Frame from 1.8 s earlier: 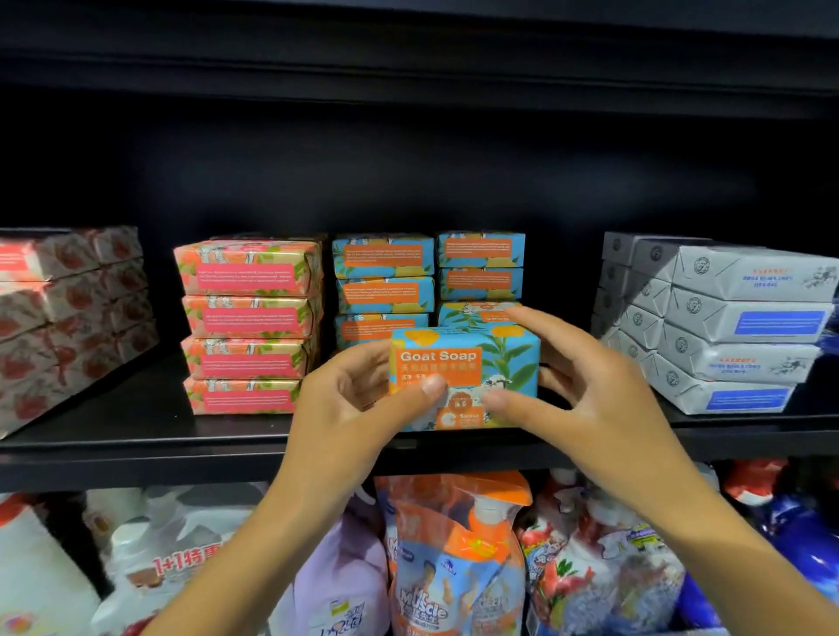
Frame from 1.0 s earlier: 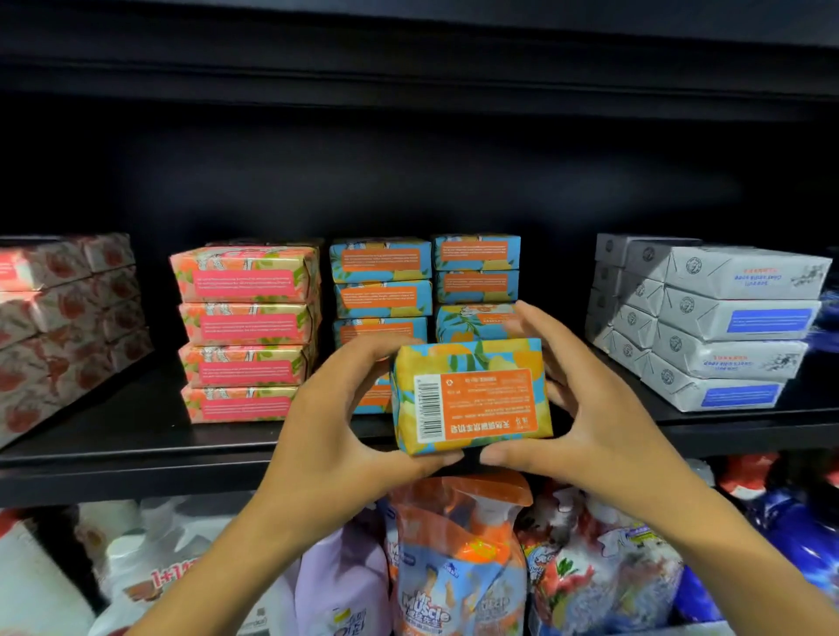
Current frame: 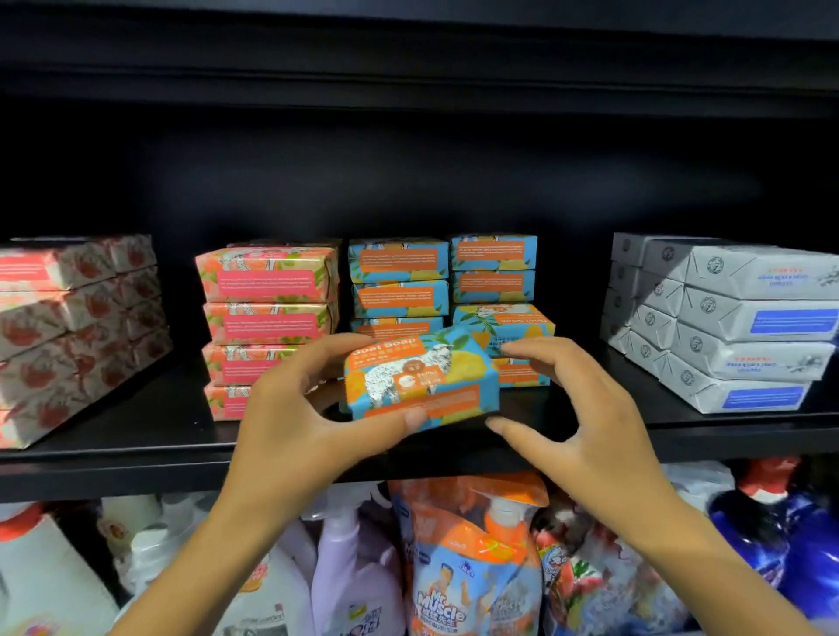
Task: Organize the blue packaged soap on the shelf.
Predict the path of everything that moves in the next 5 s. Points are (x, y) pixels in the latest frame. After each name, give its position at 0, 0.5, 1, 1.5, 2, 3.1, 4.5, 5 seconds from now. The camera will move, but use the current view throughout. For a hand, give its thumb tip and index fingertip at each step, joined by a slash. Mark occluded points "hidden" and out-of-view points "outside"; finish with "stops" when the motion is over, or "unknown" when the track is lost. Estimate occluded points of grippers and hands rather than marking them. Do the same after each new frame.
blue and orange Goat Soap bar: (421, 382) (420, 358) (419, 348) (412, 344) stops
blue and orange Goat Soap bar: (505, 328) (505, 328) (505, 328) (508, 332) (517, 346) (509, 371) (490, 398) (425, 320)
left hand: (429, 421)/(386, 341) (430, 382)/(376, 327) (382, 363)/(375, 346) (457, 420)/(439, 424) (463, 430)/(444, 438) (484, 415)/(469, 355) (464, 449)/(448, 363) (444, 337)/(385, 276)
right hand: (487, 414)/(497, 350) (483, 461)/(480, 422) (485, 459)/(481, 422) (514, 359)/(521, 313) (541, 374)/(540, 334) (508, 404)/(511, 341) (511, 413)/(512, 366) (485, 460)/(479, 412)

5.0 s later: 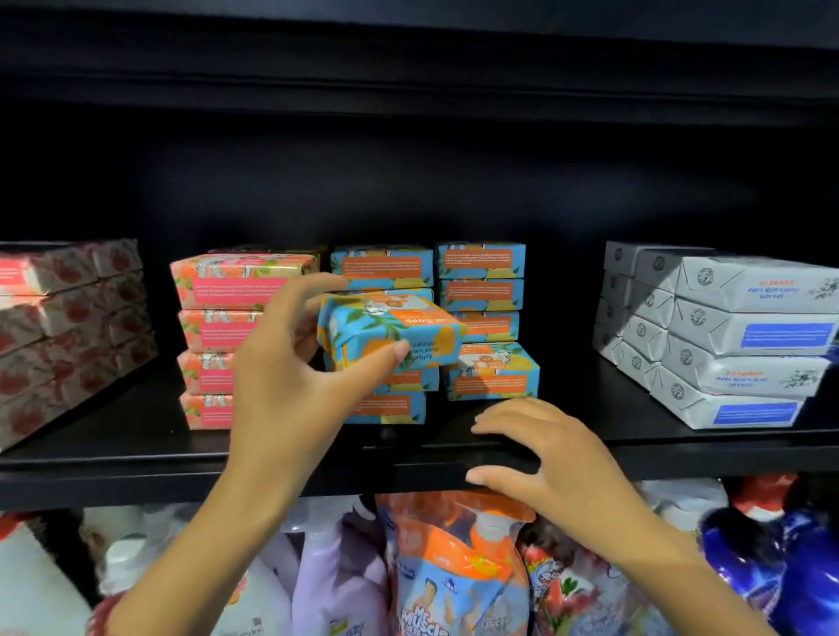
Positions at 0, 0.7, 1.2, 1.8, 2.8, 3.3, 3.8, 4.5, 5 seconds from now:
blue and orange Goat Soap bar: (492, 371) (492, 371) (488, 382) (509, 397) (481, 415) (478, 412) (451, 394) (404, 285) (386, 281)
left hand: (419, 349)/(360, 285) (378, 346)/(365, 322) (431, 433)/(423, 447) (442, 418)/(428, 419) (464, 481)/(450, 383) (471, 455)/(441, 344) (436, 442)/(407, 349) (406, 286)/(371, 265) (363, 316)/(358, 293)
right hand: (463, 476)/(461, 425) (473, 465)/(461, 429) (486, 392)/(484, 358) (483, 447)/(495, 352) (510, 427)/(517, 374) (488, 445)/(496, 362) (483, 413)/(498, 358) (469, 473)/(463, 433) (476, 458)/(466, 425)

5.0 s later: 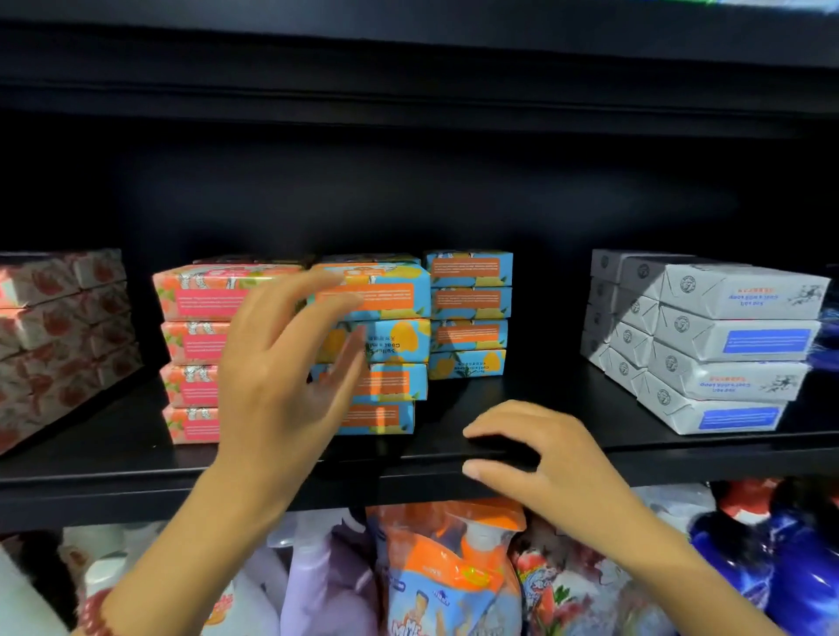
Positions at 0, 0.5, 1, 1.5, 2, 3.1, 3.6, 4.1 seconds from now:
blue and orange Goat Soap bar: (469, 269) (469, 269) (480, 277) (503, 364) (457, 407) (407, 445) (348, 456) (360, 438)
left hand: (350, 326)/(345, 303) (448, 452)/(429, 460) (449, 458)/(432, 466) (488, 361)/(481, 392) (448, 452)/(439, 362) (419, 491)/(405, 394) (365, 482)/(349, 417) (363, 447)/(341, 423)
right hand: (465, 469)/(455, 434) (477, 300)/(483, 268) (498, 297)/(507, 282) (533, 376)/(544, 350) (470, 420)/(465, 359) (456, 451)/(461, 408) (450, 490)/(459, 437) (450, 485)/(462, 442)

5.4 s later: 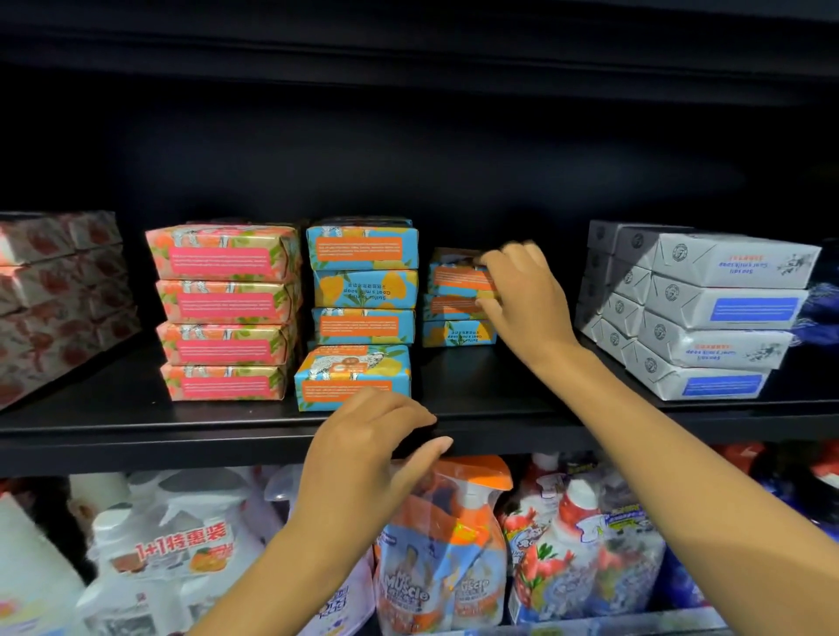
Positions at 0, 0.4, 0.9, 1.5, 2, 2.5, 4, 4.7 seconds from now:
blue and orange Goat Soap bar: (464, 277) (480, 361) (451, 394) (425, 395) (409, 399) (349, 355) (338, 333) (338, 333)
blue and orange Goat Soap bar: (455, 308) (455, 308) (455, 308) (455, 308) (455, 308) (455, 308) (477, 312) (431, 388)
left hand: (450, 437)/(433, 425) (459, 351)/(460, 387) (444, 438)/(429, 362) (420, 435)/(403, 329) (394, 444)/(382, 354) (369, 370)/(322, 321) (429, 434)/(418, 430) (413, 381)/(419, 361)
right hand: (481, 297)/(483, 262) (506, 373)/(509, 351) (470, 413)/(463, 349) (434, 428)/(463, 283) (445, 391)/(452, 353) (449, 441)/(456, 404) (500, 334)/(496, 298) (457, 417)/(475, 371)

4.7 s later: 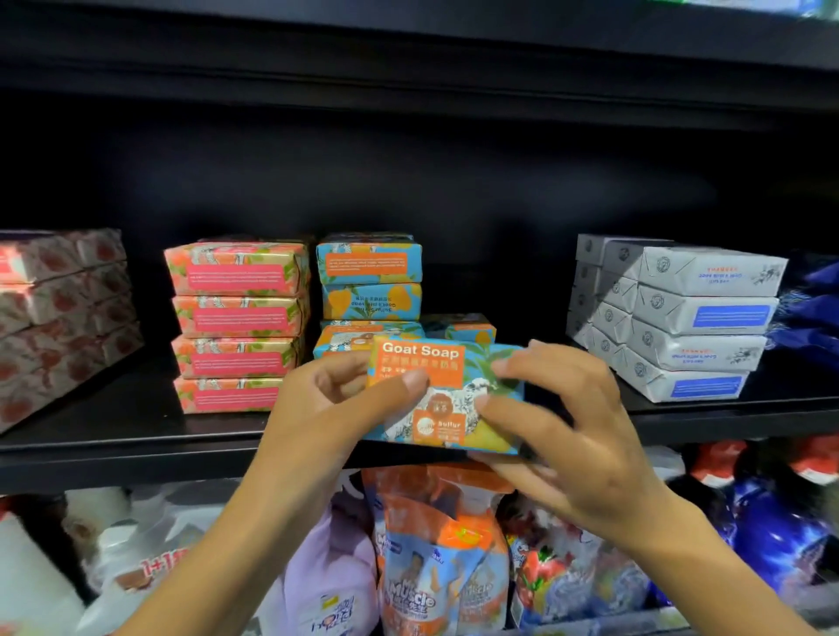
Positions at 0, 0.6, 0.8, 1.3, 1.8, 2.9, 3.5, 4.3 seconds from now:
blue and orange Goat Soap bar: (446, 393) (447, 385) (438, 399) (443, 385) (437, 386) (367, 315) stops
blue and orange Goat Soap bar: (459, 328) (459, 328) (459, 328) (459, 328) (459, 328) (459, 328) (465, 341) (509, 379)
left hand: (430, 387)/(430, 369) (429, 416)/(403, 324) (432, 430)/(432, 380) (433, 435)/(411, 317) (432, 438)/(401, 339) (385, 371)/(374, 354) (442, 435)/(425, 430) (445, 437)/(428, 428)
right hand: (468, 420)/(485, 377) (494, 385)/(491, 362) (502, 386)/(491, 386) (447, 426)/(461, 331) (461, 399)/(478, 361) (469, 422)/(467, 391) (463, 360)/(462, 324) (495, 405)/(508, 353)

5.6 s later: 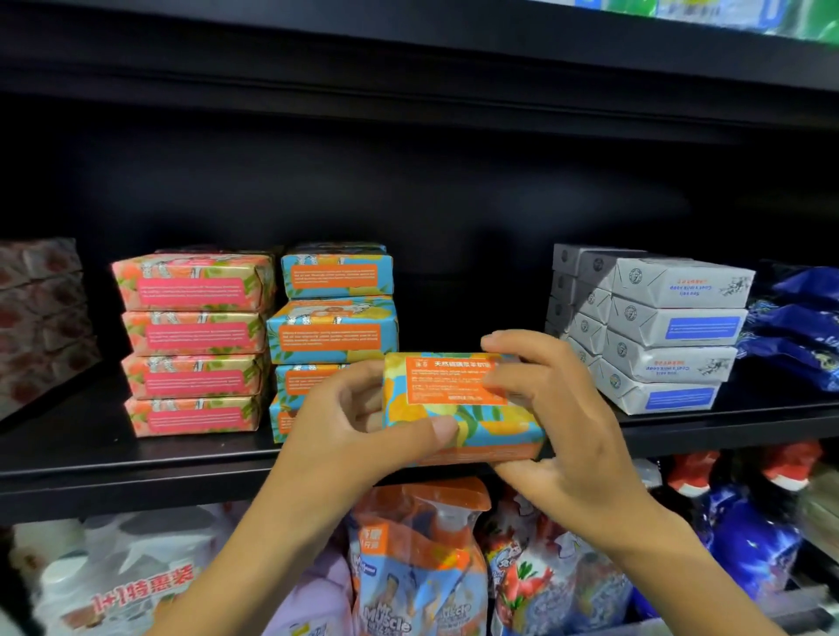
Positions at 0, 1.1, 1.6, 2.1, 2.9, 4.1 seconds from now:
blue and orange Goat Soap bar: (308, 382) (308, 382) (308, 382) (308, 382) (308, 382) (351, 377)
blue and orange Goat Soap bar: (333, 329) (333, 329) (333, 329) (333, 329) (335, 334) (521, 363)
blue and orange Goat Soap bar: (463, 407) (480, 438) (465, 395) (440, 363) hidden (436, 365)
left hand: (453, 448)/(443, 380) (480, 497)/(443, 385) (383, 463)/(364, 463) (377, 465)/(360, 462) (367, 461)/(363, 461) (375, 403)/(347, 365)
right hand: (470, 434)/(480, 366) (476, 493)/(467, 378) (454, 419)/(461, 361) (431, 375)/(432, 339) (315, 356)/(339, 289) (500, 397)/(516, 332)

